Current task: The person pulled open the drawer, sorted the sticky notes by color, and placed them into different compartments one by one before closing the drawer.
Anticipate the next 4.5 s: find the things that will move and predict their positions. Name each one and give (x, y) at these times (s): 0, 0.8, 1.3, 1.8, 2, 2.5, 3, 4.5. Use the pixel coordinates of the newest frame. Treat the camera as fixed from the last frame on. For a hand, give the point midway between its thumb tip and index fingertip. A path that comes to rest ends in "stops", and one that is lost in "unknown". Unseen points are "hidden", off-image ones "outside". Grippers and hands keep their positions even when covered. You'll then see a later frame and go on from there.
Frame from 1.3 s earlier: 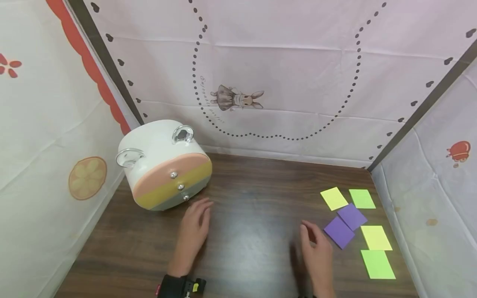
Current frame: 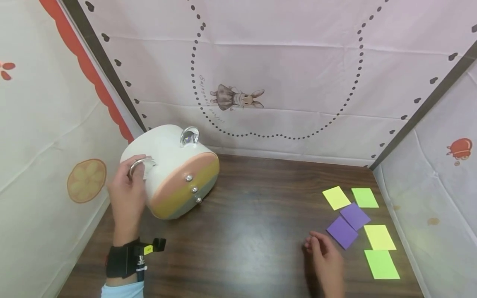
white oval drawer organizer: (170, 167) (208, 177) (217, 178) stops
peach pink drawer: (186, 176) (231, 185) (242, 188) (242, 190) (243, 191) (251, 196) (255, 199) (255, 199)
yellow drawer: (190, 191) (231, 198) (239, 207) (233, 219) stops
left hand: (135, 159) (187, 175) (203, 177) stops
right hand: (300, 234) (256, 202) (241, 186) (239, 184) (242, 185) (256, 193) (265, 198) (326, 226)

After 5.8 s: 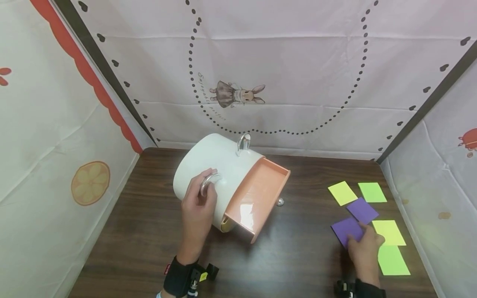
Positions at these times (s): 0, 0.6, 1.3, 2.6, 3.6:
purple sticky note pad: (347, 232) (340, 222) (319, 201) (285, 182) (266, 181)
right hand: (346, 229) (337, 217) (323, 197) (291, 178) (265, 175)

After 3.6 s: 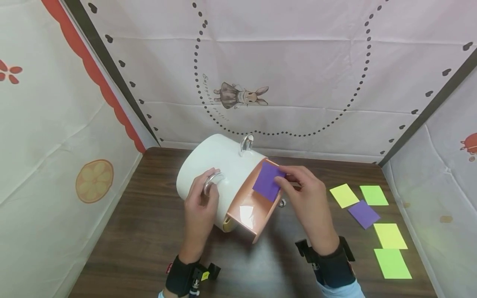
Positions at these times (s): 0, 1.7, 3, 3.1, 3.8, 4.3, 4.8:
purple sticky note pad: (269, 181) (258, 195) stops
purple sticky note pad: (364, 214) (364, 214) (358, 210) (357, 210) (354, 217) (351, 224) (340, 216)
right hand: (267, 175) (258, 178) (342, 208) (341, 209) (341, 212) (345, 210) (338, 202)

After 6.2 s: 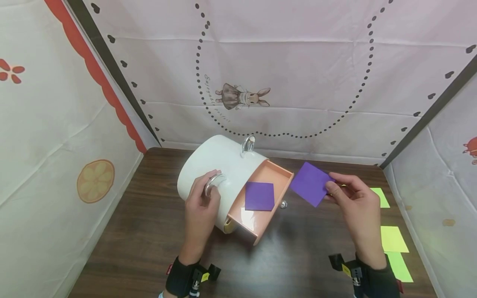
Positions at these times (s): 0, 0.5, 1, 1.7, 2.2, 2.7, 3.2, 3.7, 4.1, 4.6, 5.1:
purple sticky note pad: (312, 184) (306, 181) (297, 182) (288, 182) (281, 182) (273, 179) (264, 180) (263, 182) (262, 186) (263, 185) (257, 184)
right hand: (319, 178) (315, 176) (307, 177) (299, 175) (290, 172) (283, 173) (273, 177) (269, 179) (266, 177) (268, 174) (282, 179)

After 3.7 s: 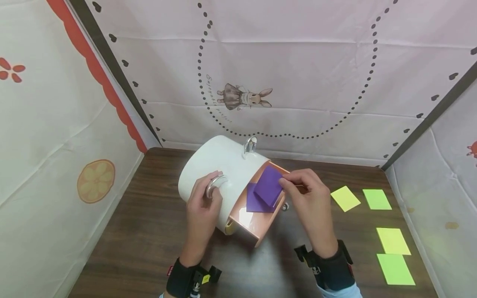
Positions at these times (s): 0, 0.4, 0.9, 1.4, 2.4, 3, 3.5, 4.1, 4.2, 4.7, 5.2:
peach pink drawer: (262, 202) (262, 202) (262, 202) (262, 202) (262, 202) (257, 198) (253, 195) (249, 192) stops
right hand: (271, 180) (268, 178) (270, 175) (284, 181) (272, 203) (263, 196) (254, 191) (247, 187) (246, 187) (246, 185) (254, 188)

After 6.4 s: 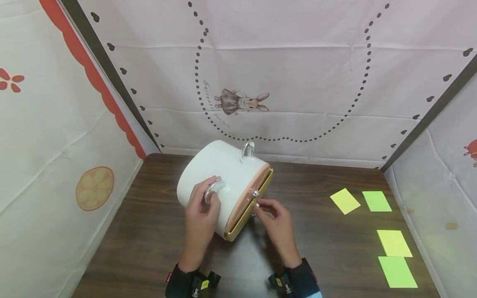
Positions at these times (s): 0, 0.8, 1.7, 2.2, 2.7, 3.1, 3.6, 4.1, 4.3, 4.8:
yellow drawer: (250, 208) (256, 210) (262, 212) stops
yellow sticky note pad: (394, 243) (394, 243) (394, 243) (394, 243) (394, 243) (391, 240) (388, 241) (371, 240) stops
right hand: (246, 203) (259, 210) (268, 216) (278, 215) (348, 221) (380, 239) (380, 241) (382, 236) (375, 236) (368, 235)

